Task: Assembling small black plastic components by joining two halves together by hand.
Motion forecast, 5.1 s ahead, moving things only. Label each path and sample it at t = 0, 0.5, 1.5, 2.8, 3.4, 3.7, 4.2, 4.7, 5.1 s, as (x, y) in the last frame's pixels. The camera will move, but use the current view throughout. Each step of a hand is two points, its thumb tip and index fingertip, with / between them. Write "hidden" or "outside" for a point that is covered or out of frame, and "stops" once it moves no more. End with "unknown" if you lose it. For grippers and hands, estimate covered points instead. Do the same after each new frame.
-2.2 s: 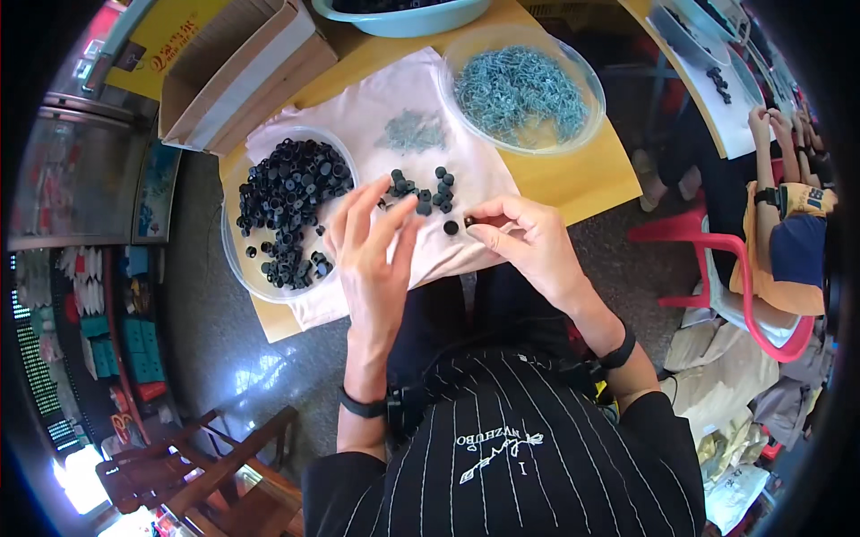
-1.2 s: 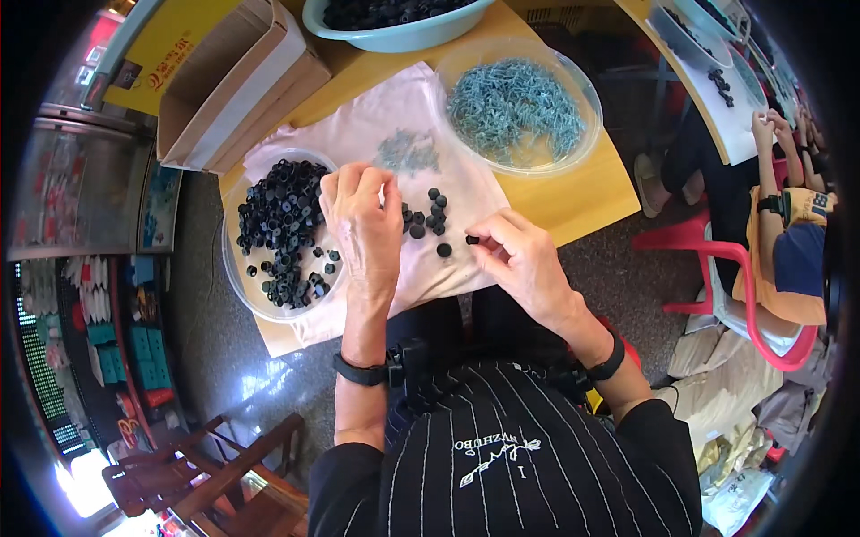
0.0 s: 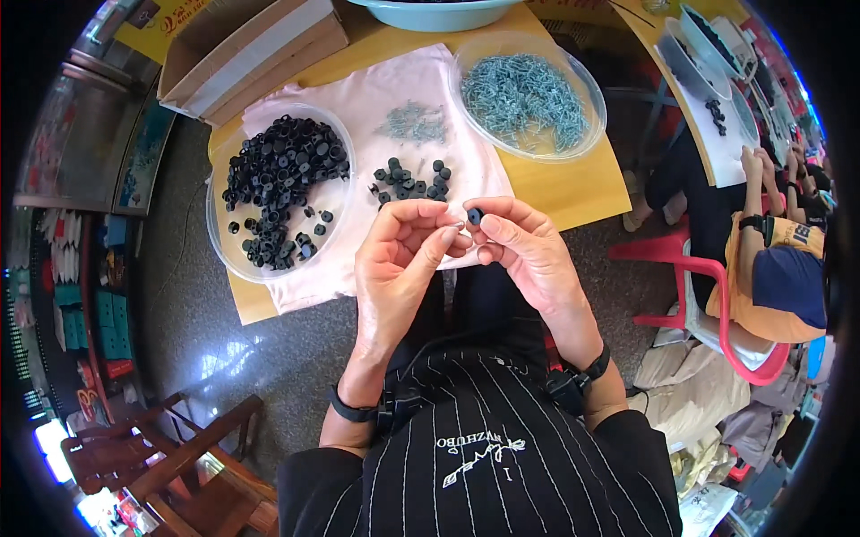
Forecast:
small black plastic plug half: (474, 216) (464, 230) (470, 223) (476, 226) (456, 229) (453, 234) (458, 232) (449, 229) (450, 231)
black plastic cap half: hidden (387, 210) (387, 210) (441, 245) (434, 233) (435, 235) (440, 232) stops
left hand: (446, 231)/(441, 206) (445, 240)/(435, 211) (391, 226)/(375, 210) (437, 266)/(429, 232) (420, 248)/(424, 219) (422, 248)/(423, 218) (426, 248)/(427, 217) (429, 243)/(429, 213) (434, 249)/(432, 218)
right hand: (495, 218)/(471, 203) (478, 235)/(463, 217) (481, 231)/(469, 218) (498, 230)/(474, 215) (474, 240)/(458, 214) (464, 249)/(455, 221) (466, 247)/(464, 220) stops

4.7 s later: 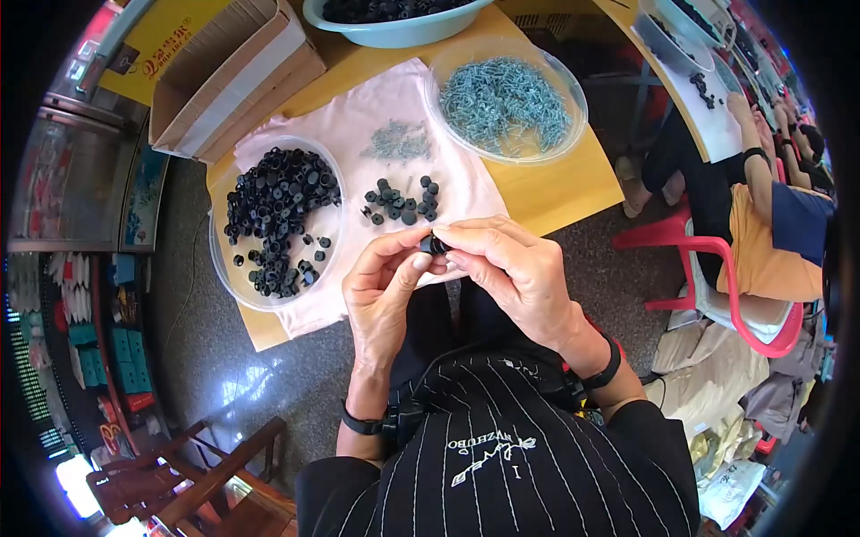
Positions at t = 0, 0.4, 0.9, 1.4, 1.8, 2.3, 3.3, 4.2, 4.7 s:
small black plastic plug half: (439, 244) (441, 246) (443, 238) (449, 233) (450, 234) (450, 154) hidden hidden hidden
black plastic cap half: (430, 244) (433, 248) (438, 242) (444, 239) (446, 238) (445, 155) hidden hidden hidden
small black plastic plug half: (378, 219) (378, 219) (378, 219) (378, 219) (378, 219) (378, 219) (378, 219) (416, 227) (439, 232)
left hand: (422, 259)/(420, 230) (428, 264)/(422, 234) (433, 256)/(429, 238) (440, 252)/(434, 235) (442, 253)/(436, 236) (409, 249)/(397, 224) (416, 239)/(406, 226) (398, 239)/(387, 223) (430, 243)/(427, 222)
right hand: (458, 259)/(450, 233) (461, 256)/(448, 234) (460, 244)/(449, 226) (462, 251)/(450, 222) (459, 247)/(450, 223) (451, 171)/(450, 148) (439, 216)/(434, 200) (453, 241)/(448, 221) (456, 229)/(440, 226)

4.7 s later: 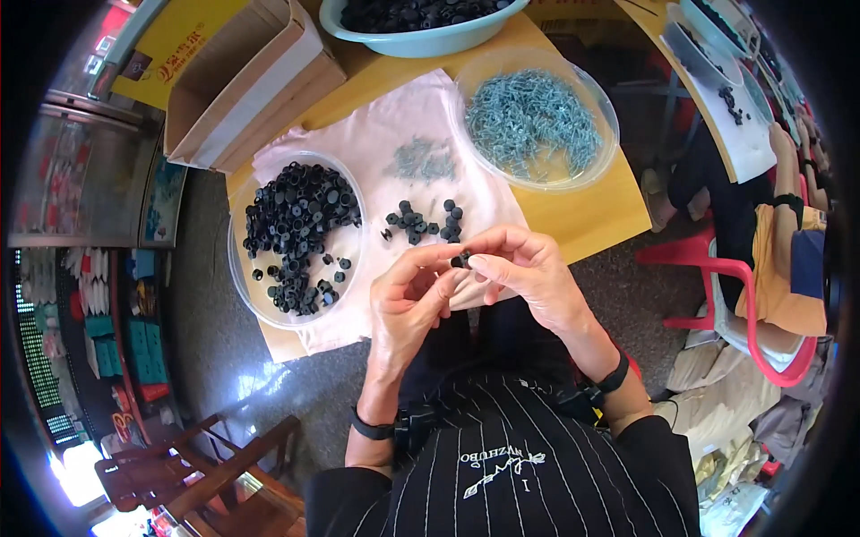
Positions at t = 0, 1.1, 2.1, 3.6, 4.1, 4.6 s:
small black plastic plug half: (461, 260) (492, 190) (426, 274) (557, 175) (500, 284) (496, 299)
black plastic cap half: hidden hidden hidden (461, 266) (473, 277) (467, 296)
small metal spring: hidden hidden (411, 276) hidden (488, 286) (485, 294)
left hand: (451, 271)/(449, 249) (460, 242)/(461, 223) (400, 292)/(390, 283) (483, 258)/(475, 232) (477, 293)/(469, 259) (465, 316)/(457, 284)
right hand: (478, 260)/(462, 253) (503, 202)/(495, 179) (446, 267)/(427, 255) (573, 185)/(560, 165) (502, 296)/(500, 270) (515, 302)/(501, 280)

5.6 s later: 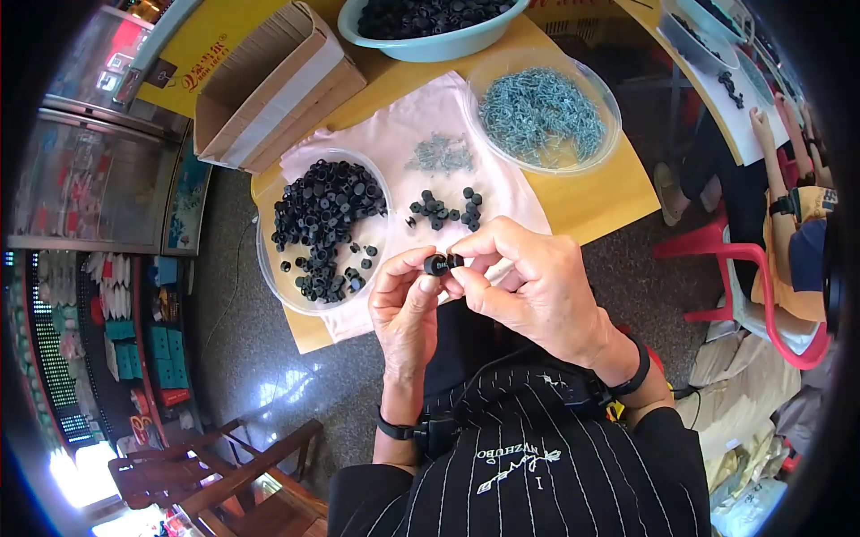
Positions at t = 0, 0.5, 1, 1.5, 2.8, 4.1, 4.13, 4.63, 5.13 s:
small black plastic plug half: (454, 262) (461, 260) (469, 258) (476, 255) (478, 154) hidden hidden hidden hidden
black plastic cap half: (435, 264) (450, 263) (460, 262) (470, 261) (472, 154) hidden hidden hidden hidden
small black plastic plug half: (411, 222) (411, 222) (411, 222) (411, 222) (411, 222) hidden hidden (492, 234) (488, 234)
left hand: (427, 279)/(421, 249) (444, 278)/(433, 247) (456, 279)/(447, 250) (463, 280)/(456, 257) (425, 250)/(414, 230) (463, 262)/(458, 244) (466, 261)/(460, 241) (440, 181)/(437, 175) (438, 186)/(438, 181)
right hand: (464, 277)/(470, 260) (472, 275)/(476, 254) (484, 273)/(485, 251) (487, 265)/(490, 251) (483, 168)/(485, 148) (470, 253)/(469, 246) (473, 252)/(472, 245) (498, 244)/(496, 227) (498, 243)/(495, 226)

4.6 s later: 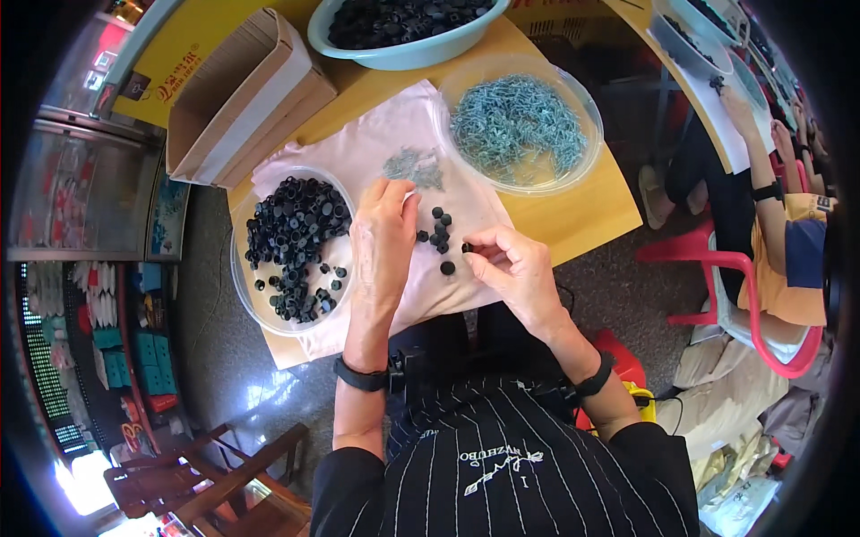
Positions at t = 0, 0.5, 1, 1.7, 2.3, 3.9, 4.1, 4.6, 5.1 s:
small black plastic plug half: (466, 248) (462, 248) (463, 248) (474, 261) (482, 252) (468, 300) (448, 298) (428, 295) (439, 289)
black plastic cap half: (447, 267) (447, 267) (447, 267) (447, 267) (447, 267) (430, 306) (409, 307) (410, 298) (429, 296)
small metal spring: hidden hidden (413, 189) (460, 263) (468, 260) (448, 313) (431, 310) hidden hidden
left hand: (412, 196)/(408, 189) (410, 201)/(409, 196) (406, 196)/(408, 190) (454, 273)/(447, 260) (447, 287)/(437, 267) (429, 315)/(420, 292) (408, 323)/(397, 300) (403, 315)/(391, 289) (427, 311)/(409, 284)
right hand: (471, 261)/(469, 244) (470, 260)/(468, 242) (469, 260)/(469, 242) (490, 260)/(467, 252) (492, 261)/(478, 248) (473, 311)/(462, 287) (455, 315)/(445, 294) (434, 317)/(431, 293) (448, 309)/(448, 285)

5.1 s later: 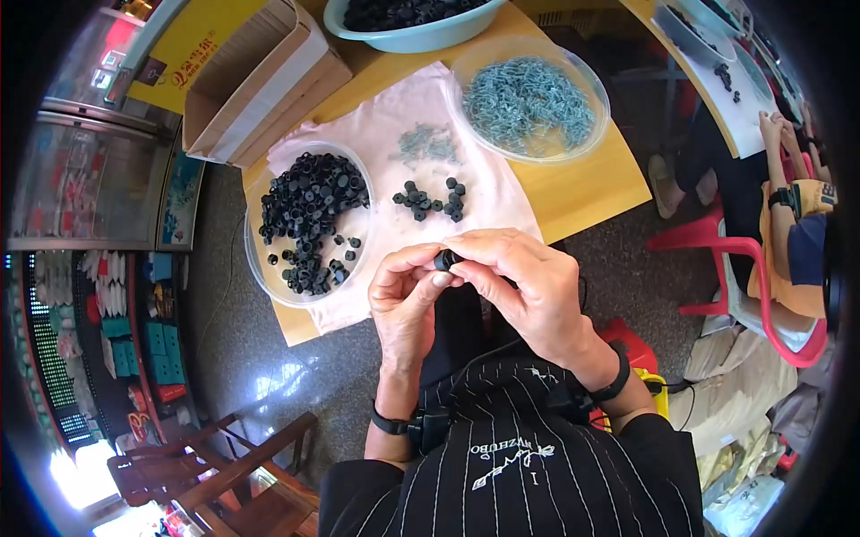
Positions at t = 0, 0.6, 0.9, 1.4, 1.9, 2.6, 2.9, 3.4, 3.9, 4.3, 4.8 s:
small black plastic plug half: (453, 258) (466, 255) (467, 253) (472, 259) (470, 260) (475, 252) (471, 250) (472, 249) (471, 150) hidden hidden
black plastic cap half: (443, 260) (458, 257) (457, 255) (460, 262) (462, 262) (468, 258) (466, 256) (468, 253) (466, 152) hidden hidden
left hand: (441, 278)/(423, 250) (451, 275)/(442, 253) (449, 273)/(442, 252) (452, 279)/(442, 259) (454, 278)/(446, 258) (461, 276)/(456, 258) (463, 275)/(454, 258) (467, 270)/(455, 258) (455, 242)/(448, 215) (455, 251)/(459, 240) (459, 261)/(463, 249)
right hand: (462, 273)/(463, 246) (484, 267)/(477, 240) (480, 267)/(479, 241) (482, 273)/(481, 254) (489, 268)/(481, 247) (487, 266)/(483, 247) (486, 261)/(479, 241) (481, 263)/(477, 241) (479, 167)/(479, 145) outside (439, 29)/(438, 0)

